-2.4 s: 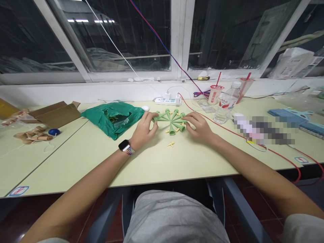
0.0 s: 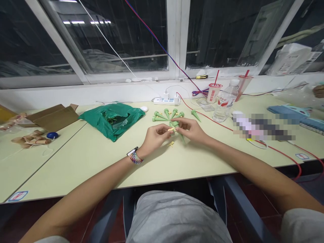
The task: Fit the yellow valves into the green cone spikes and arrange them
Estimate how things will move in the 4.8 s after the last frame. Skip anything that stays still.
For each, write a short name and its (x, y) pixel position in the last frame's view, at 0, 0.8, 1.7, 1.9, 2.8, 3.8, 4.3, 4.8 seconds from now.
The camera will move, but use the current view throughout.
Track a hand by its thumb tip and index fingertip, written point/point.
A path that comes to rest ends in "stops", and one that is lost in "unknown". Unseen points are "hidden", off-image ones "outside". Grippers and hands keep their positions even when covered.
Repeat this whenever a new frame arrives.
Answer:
green cone spike: (178, 130) (194, 114) (195, 113) (195, 113) hidden (197, 115) stops
small yellow valve: (171, 130) (169, 139) hidden hidden hidden hidden hidden hidden
left hand: (174, 131)/(173, 132) (171, 140)/(171, 142) (170, 141)/(171, 140) (166, 133)/(171, 131) (167, 126)/(169, 127) (174, 131)/(171, 131) (174, 128)/(171, 129) (174, 127)/(170, 130)
right hand: (178, 127)/(172, 120) (194, 118)/(195, 116) (196, 116)/(195, 115) (195, 115)/(194, 115) (192, 116)/(190, 117) (173, 133)/(170, 122) (173, 128)/(172, 121) (175, 127)/(171, 121)

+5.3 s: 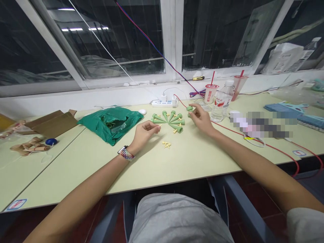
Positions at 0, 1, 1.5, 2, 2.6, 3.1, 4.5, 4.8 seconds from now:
green cone spike: (191, 110) (197, 114) (198, 117) (198, 117) (198, 117) (198, 117) hidden hidden
green cone spike: (177, 128) (177, 128) (176, 127) (178, 129) (174, 130) (172, 126) (198, 113) (198, 114)
small yellow valve: (159, 127) (166, 141) hidden hidden hidden hidden hidden hidden
small yellow valve: (175, 132) (175, 132) (175, 132) (171, 131) (169, 132) (169, 128) (165, 139) (165, 140)
left hand: (164, 127)/(159, 130) (168, 137)/(168, 140) (168, 135)/(169, 139) (169, 137)/(169, 129) (170, 132)/(170, 130) (170, 130)/(169, 130) (166, 138)/(166, 138) (167, 137)/(167, 138)
right hand: (190, 113)/(188, 107) (198, 114)/(198, 114) (177, 131)/(177, 126) (175, 131)/(174, 129) (172, 135)/(167, 125) (172, 129)/(169, 122) (200, 113)/(201, 112) (201, 115)/(201, 111)

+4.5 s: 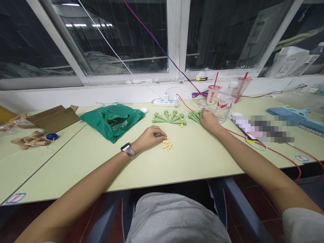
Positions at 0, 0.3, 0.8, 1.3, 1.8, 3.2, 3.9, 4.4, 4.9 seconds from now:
green cone spike: (180, 122) (180, 122) (180, 122) (180, 122) (173, 132) (178, 118) (196, 116) (196, 115) (199, 113)
small yellow valve: (181, 126) (181, 126) (181, 126) (181, 126) (167, 134) (164, 125) (166, 138) (166, 139) hidden
left hand: (167, 138)/(167, 138) (167, 137)/(167, 138) (167, 136)/(167, 138) (166, 133)/(167, 135) (169, 137)/(169, 131) (163, 127)/(164, 130) (167, 135)/(167, 136) stops
right hand: (201, 114)/(203, 113) (202, 116)/(203, 112) (195, 117)/(194, 110) (186, 126)/(181, 121) (171, 136)/(167, 130) (183, 120)/(180, 112) (195, 116)/(198, 115) (195, 116)/(198, 114) (196, 113)/(197, 111)

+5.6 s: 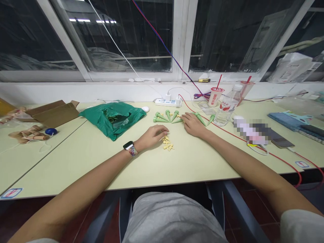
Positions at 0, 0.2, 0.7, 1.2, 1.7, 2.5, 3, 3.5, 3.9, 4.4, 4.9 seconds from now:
green cone spike: (178, 120) (179, 124) (180, 128) (174, 130) (176, 128) (205, 112) (203, 114) (205, 114) hidden hidden hidden
small yellow valve: (179, 124) (178, 125) (176, 128) (168, 130) (170, 128) (162, 129) (164, 131) (165, 132) (165, 138) hidden hidden
small yellow valve: hidden (179, 116) (179, 116) (179, 116) (179, 116) (179, 116) (179, 116) (179, 116) (179, 116) (176, 119) (173, 123)
left hand: (168, 132)/(169, 133) (168, 132)/(169, 134) (168, 131)/(169, 127) (169, 131)/(169, 131) (171, 130)/(170, 130) (163, 130)/(163, 130) (165, 131)/(164, 131) (165, 131)/(164, 132) (167, 134)/(167, 136) (171, 140)/(173, 141) (169, 133)/(171, 131)
right hand: (186, 123)/(180, 118) (187, 128)/(181, 123) (180, 132)/(176, 127) (174, 136)/(171, 129) (175, 134)/(171, 126) (204, 113)/(205, 110) (203, 115)/(204, 112) (205, 116)/(206, 112) (203, 116)/(205, 113) (183, 117)/(177, 114) (182, 115)/(177, 111)

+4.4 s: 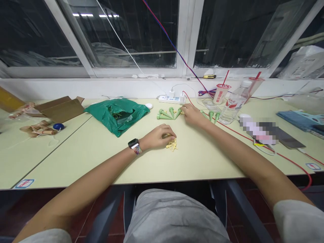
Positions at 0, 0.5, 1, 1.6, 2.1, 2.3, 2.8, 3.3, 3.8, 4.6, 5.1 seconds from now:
green cone spike: (179, 113) (181, 111) (170, 125) (172, 127) (169, 123) (159, 114) (168, 123) (183, 116) (213, 103) (204, 110) hidden
green cone spike: (163, 117) (163, 117) (163, 117) (163, 117) (163, 117) (163, 117) (163, 117) (163, 117) (163, 117) (165, 117) (168, 122)
small yellow valve: (181, 117) (178, 120) (175, 124) (176, 124) (178, 126) (181, 122) (176, 125) hidden hidden hidden hidden
left hand: (175, 138)/(177, 139) (173, 130)/(175, 128) (173, 125)/(172, 115) (175, 129)/(168, 120) (171, 124)/(166, 116) (163, 116)/(155, 109) (170, 124)/(167, 113) (173, 127)/(173, 124) (170, 127)/(171, 123) (160, 123)/(163, 116) (164, 125)/(164, 120)
right hand: (187, 114)/(181, 111) (187, 113)/(181, 108) (175, 126)/(174, 116) (172, 127)/(175, 125) (176, 124)/(178, 124) (177, 125)/(179, 125) (175, 127)/(174, 125) (187, 110)/(188, 107) (207, 103)/(211, 101) (201, 109)/(200, 107) (191, 115)/(188, 115)

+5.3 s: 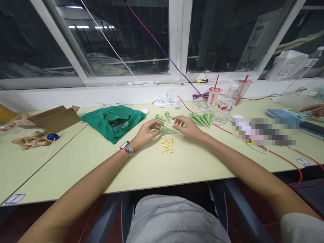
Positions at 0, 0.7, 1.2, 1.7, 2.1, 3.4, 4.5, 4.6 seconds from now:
green cone spike: (167, 129) (171, 130) (167, 127) (147, 115) (155, 121) (205, 115) hidden hidden
small yellow valve: (165, 124) (168, 123) (170, 125) (167, 136) (166, 138) hidden hidden hidden
left hand: (164, 130)/(164, 125) (169, 127)/(170, 120) (170, 128)/(170, 118) (148, 112)/(147, 108) (156, 118)/(156, 114) (174, 145)/(178, 138) (173, 140)/(177, 137) (171, 138)/(175, 135)
right hand: (173, 125)/(172, 121) (168, 123)/(170, 124) (168, 124)/(171, 125) (169, 134)/(168, 135) (167, 137)/(167, 138) (206, 118)/(208, 117) (168, 117)/(169, 115) (168, 115)/(170, 114)

